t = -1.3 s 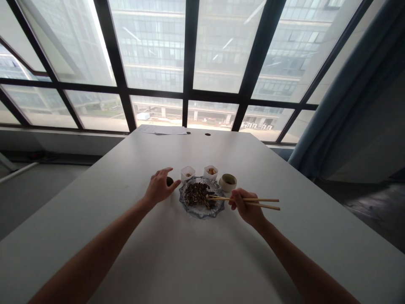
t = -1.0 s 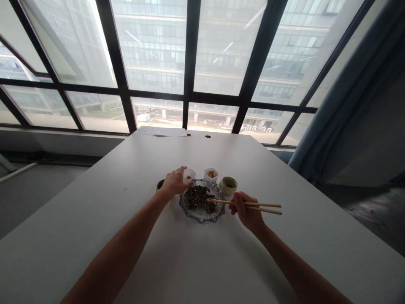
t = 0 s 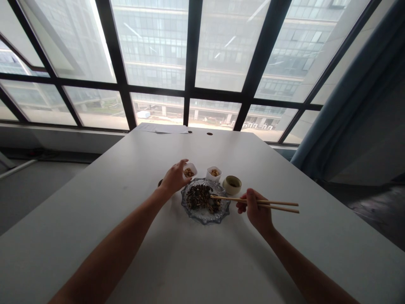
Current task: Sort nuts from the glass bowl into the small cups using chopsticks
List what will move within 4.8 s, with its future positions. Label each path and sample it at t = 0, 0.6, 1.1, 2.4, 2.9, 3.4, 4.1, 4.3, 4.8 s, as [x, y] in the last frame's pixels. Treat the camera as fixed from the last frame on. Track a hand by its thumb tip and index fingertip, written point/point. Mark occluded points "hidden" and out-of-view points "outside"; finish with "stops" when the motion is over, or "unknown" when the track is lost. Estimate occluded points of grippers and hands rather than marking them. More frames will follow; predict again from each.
wooden chopsticks: [254, 203] [223, 172] [230, 181] [237, 182] [213, 188] [224, 182] [225, 192] [227, 188] [269, 178]
cream ceramic cup: [161, 183] hidden hidden [166, 190] [164, 189] [164, 190] [165, 189] stops
left hand: [189, 178]/[189, 162] [188, 178]/[190, 163] [189, 178]/[187, 164] [174, 197]/[167, 178] [174, 199]/[167, 179] [174, 199]/[166, 179] [173, 197]/[166, 178] [173, 196]/[165, 178] [179, 183]/[169, 165]
right hand: [248, 188]/[241, 201] [214, 160]/[211, 171] [218, 174]/[221, 186] [232, 169]/[228, 181] [201, 178]/[200, 190] [211, 170]/[208, 183] [210, 186]/[212, 198] [218, 177]/[217, 190] [267, 163]/[257, 176]

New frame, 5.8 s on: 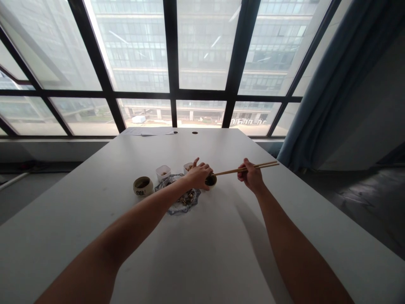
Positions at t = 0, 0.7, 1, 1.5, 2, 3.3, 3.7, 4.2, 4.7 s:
wooden chopsticks: [246, 169] [244, 166] [230, 170] [210, 165] [214, 163] [189, 174] [183, 184] [195, 171] [188, 171]
left hand: [209, 190]/[213, 175] [205, 173]/[204, 161] [167, 172]/[168, 170] [142, 185]/[143, 178] [147, 188]/[143, 177] [150, 194]/[145, 177] stops
right hand: [244, 156]/[240, 168] [239, 155]/[233, 168] [218, 162]/[220, 173] [200, 162]/[207, 171] [204, 157]/[209, 168] [175, 166]/[179, 178] [168, 184]/[178, 192] [191, 159]/[190, 172] [179, 161]/[179, 173]

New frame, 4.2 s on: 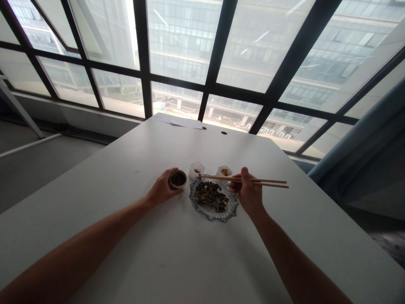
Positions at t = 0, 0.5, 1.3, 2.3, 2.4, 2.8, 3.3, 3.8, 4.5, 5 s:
wooden chopsticks: [243, 180] [240, 179] [231, 193] [300, 186] [304, 188] [309, 189] [305, 186] [269, 190] [259, 195] [268, 193]
left hand: [182, 189]/[178, 169] [183, 188]/[178, 169] [183, 187]/[177, 168] [245, 197]/[244, 174] [246, 197]/[244, 177] [244, 201]/[249, 183] [245, 201]/[243, 183] [204, 172]/[204, 168] [178, 185]/[175, 170] [177, 185]/[175, 170]
right hand: [243, 166]/[234, 178] [234, 166]/[224, 177] [219, 186]/[222, 197] [305, 172]/[290, 182] [306, 173]/[291, 184] [303, 173]/[289, 186] [308, 171]/[286, 184] [260, 180]/[253, 192] [243, 188]/[243, 201] [259, 181]/[251, 192]

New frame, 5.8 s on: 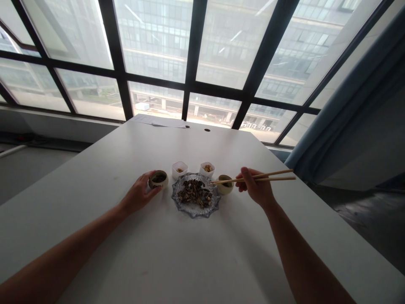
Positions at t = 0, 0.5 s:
wooden chopsticks: [254, 178] [231, 187]
right hand: [242, 167]/[238, 179] [218, 182]/[220, 191]

